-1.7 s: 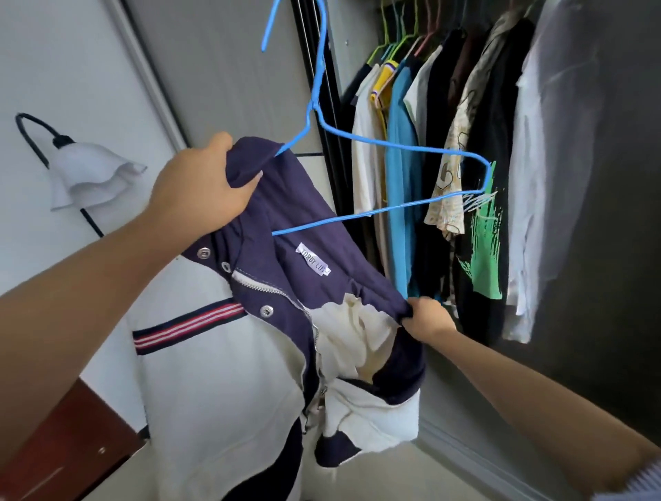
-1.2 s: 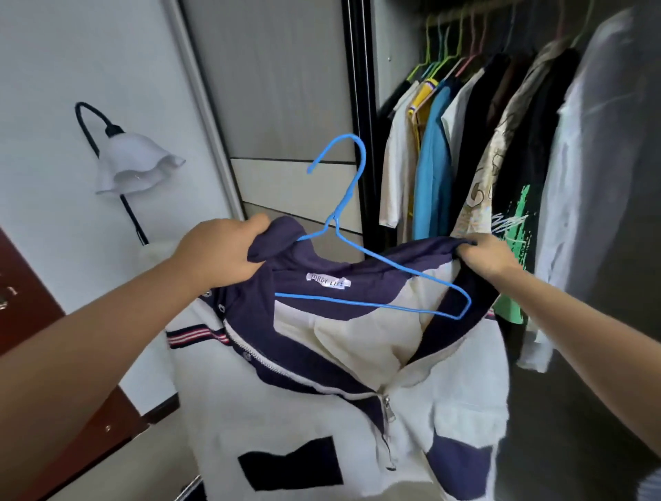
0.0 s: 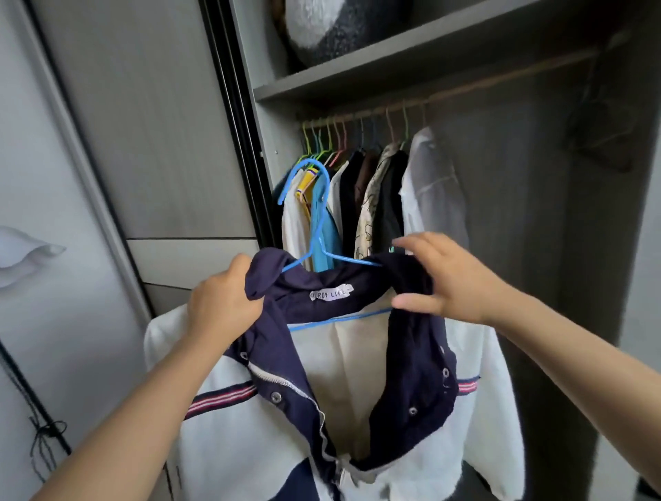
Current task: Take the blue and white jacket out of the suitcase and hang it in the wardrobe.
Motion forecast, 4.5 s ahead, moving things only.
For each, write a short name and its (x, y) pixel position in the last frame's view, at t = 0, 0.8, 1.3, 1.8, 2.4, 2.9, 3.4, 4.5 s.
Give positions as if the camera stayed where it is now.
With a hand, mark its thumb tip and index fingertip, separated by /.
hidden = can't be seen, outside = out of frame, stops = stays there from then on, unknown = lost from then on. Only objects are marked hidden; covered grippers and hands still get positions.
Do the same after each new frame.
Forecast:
blue and white jacket: (341, 403) (342, 394) (400, 381) (485, 367) (580, 363) (560, 319) (508, 243) (454, 228)
blue hanger: (322, 274) (303, 280) (376, 262) (463, 224) (557, 208) (546, 188) (492, 132) (431, 127)
left hand: (252, 281)/(243, 273) (230, 263)/(236, 274) (294, 236)/(295, 247) (384, 262)/(356, 251) (474, 257)/(463, 250) (490, 214)/(483, 210) (415, 173)/(409, 164) (407, 166)/(403, 168)
right hand: (379, 298)/(388, 247) (412, 292)/(398, 286) (426, 265)/(446, 261) (527, 224)/(554, 211) (635, 223)/(647, 209) (581, 208)/(569, 211) (491, 154)/(504, 147) (436, 148)/(440, 145)

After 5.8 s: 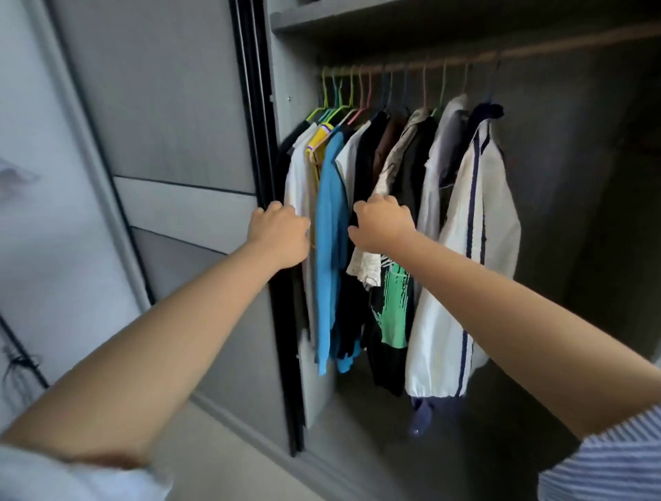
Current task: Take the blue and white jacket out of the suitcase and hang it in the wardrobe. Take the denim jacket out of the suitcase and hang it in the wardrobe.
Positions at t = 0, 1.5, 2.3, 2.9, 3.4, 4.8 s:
left hand: (303, 232)/(303, 223) outside outside outside outside outside
right hand: (352, 224)/(360, 211) outside outside outside outside outside

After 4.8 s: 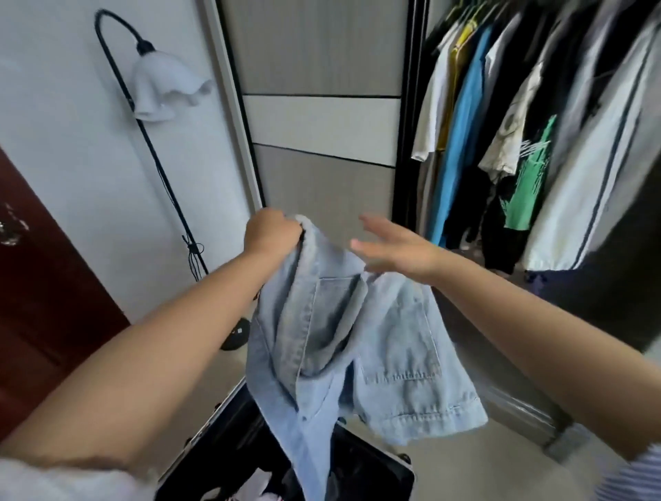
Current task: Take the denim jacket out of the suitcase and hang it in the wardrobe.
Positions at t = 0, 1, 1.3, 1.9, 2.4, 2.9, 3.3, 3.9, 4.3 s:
light blue denim jacket: (346, 341) (456, 302) (565, 251) outside (591, 139) (550, 126) (544, 131) (531, 163) (527, 174)
left hand: (282, 226)/(289, 240) (505, 191)/(514, 185) (569, 167)/(569, 161) (590, 82)/(590, 84) (636, 40)/(660, 26) (589, 41)/(609, 32) (586, 49)/(604, 40) (576, 75)/(578, 71) (565, 99)/(580, 86)
right hand: (346, 245)/(355, 216) (493, 274)/(523, 273) outside outside outside outside outside outside outside

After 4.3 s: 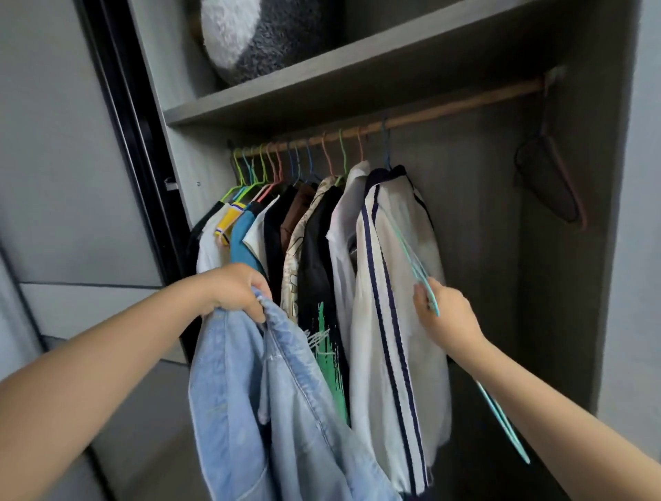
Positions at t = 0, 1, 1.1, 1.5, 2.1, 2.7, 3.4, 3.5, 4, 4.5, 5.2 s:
light blue denim jacket: (274, 413) outside outside outside outside outside outside outside outside outside outside
mint green hanger: (444, 320) outside outside outside (282, 376) (226, 356) outside outside (223, 499) (206, 470) (147, 441)
left hand: (263, 322)/(270, 309) (120, 408)/(112, 416) (135, 409)/(122, 415) (111, 451)/(114, 399) (163, 342)/(142, 318) (101, 353)/(66, 376) outside outside (99, 495)/(90, 464) outside/(53, 464) outside/(12, 417)
right hand: (422, 292)/(423, 303) (209, 488)/outside (195, 479)/(185, 498) (222, 434)/(181, 481) (317, 481)/(317, 439) outside (326, 447)/(376, 437) (316, 438)/(369, 419) (310, 411)/(360, 401) (328, 412)/(347, 409) (277, 421)/(302, 437)

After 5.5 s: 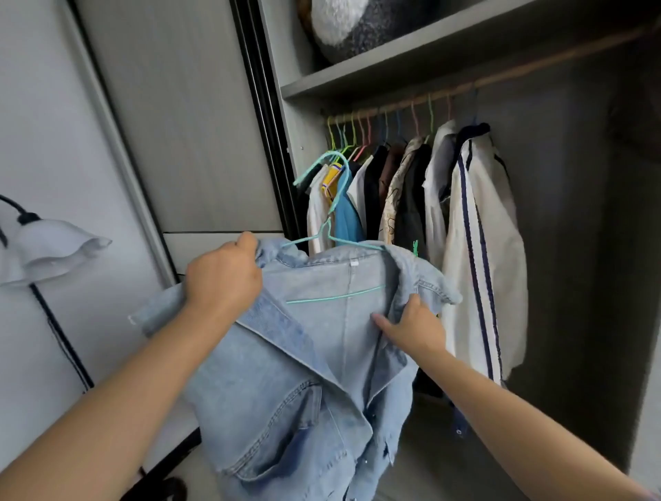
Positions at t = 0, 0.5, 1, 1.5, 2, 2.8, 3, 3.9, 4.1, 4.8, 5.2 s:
light blue denim jacket: (310, 367) (336, 377) (379, 363) (434, 374) (472, 374) (538, 342) (585, 376) (561, 266) (540, 222) (516, 207) (505, 218)
mint green hanger: (330, 258) (300, 255) (355, 254) (384, 261) (430, 261) (565, 225) (595, 249) (561, 128) (536, 94) (499, 102) (497, 105)
left hand: (237, 272)/(239, 268) (233, 266)/(226, 263) (231, 231)/(238, 245) (375, 313)/(350, 302) (401, 258)/(373, 262) (495, 230)/(465, 236) (542, 253)/(516, 232) (470, 175)/(460, 162) (474, 145)/(466, 138) (465, 145)/(466, 144) (459, 149)/(462, 146)
right hand: (378, 313)/(405, 310) (360, 270)/(377, 255) (411, 244)/(431, 229) (451, 233)/(473, 213) (521, 218)/(524, 226) (572, 306)/(554, 290) (612, 306)/(610, 299) (555, 169)/(561, 171) (532, 133)/(540, 133) (493, 126)/(494, 128) (483, 130)/(490, 128)

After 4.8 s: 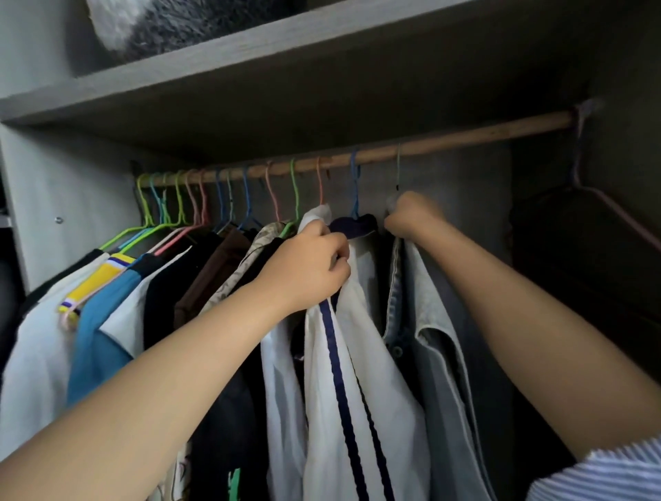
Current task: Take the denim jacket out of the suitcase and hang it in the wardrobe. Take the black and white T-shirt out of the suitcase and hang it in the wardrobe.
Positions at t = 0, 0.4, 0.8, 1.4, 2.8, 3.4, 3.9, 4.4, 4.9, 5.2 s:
light blue denim jacket: (439, 372) (421, 391) (428, 430) outside hidden hidden hidden hidden hidden hidden
mint green hanger: (398, 184) (394, 189) (389, 184) (360, 196) hidden hidden hidden hidden hidden hidden
left hand: (345, 252)/(347, 250) (334, 258)/(341, 252) (329, 320)/(339, 278) outside unknown
right hand: (388, 221)/(390, 225) (375, 226)/(383, 224) (371, 277)/(379, 262) outside unknown

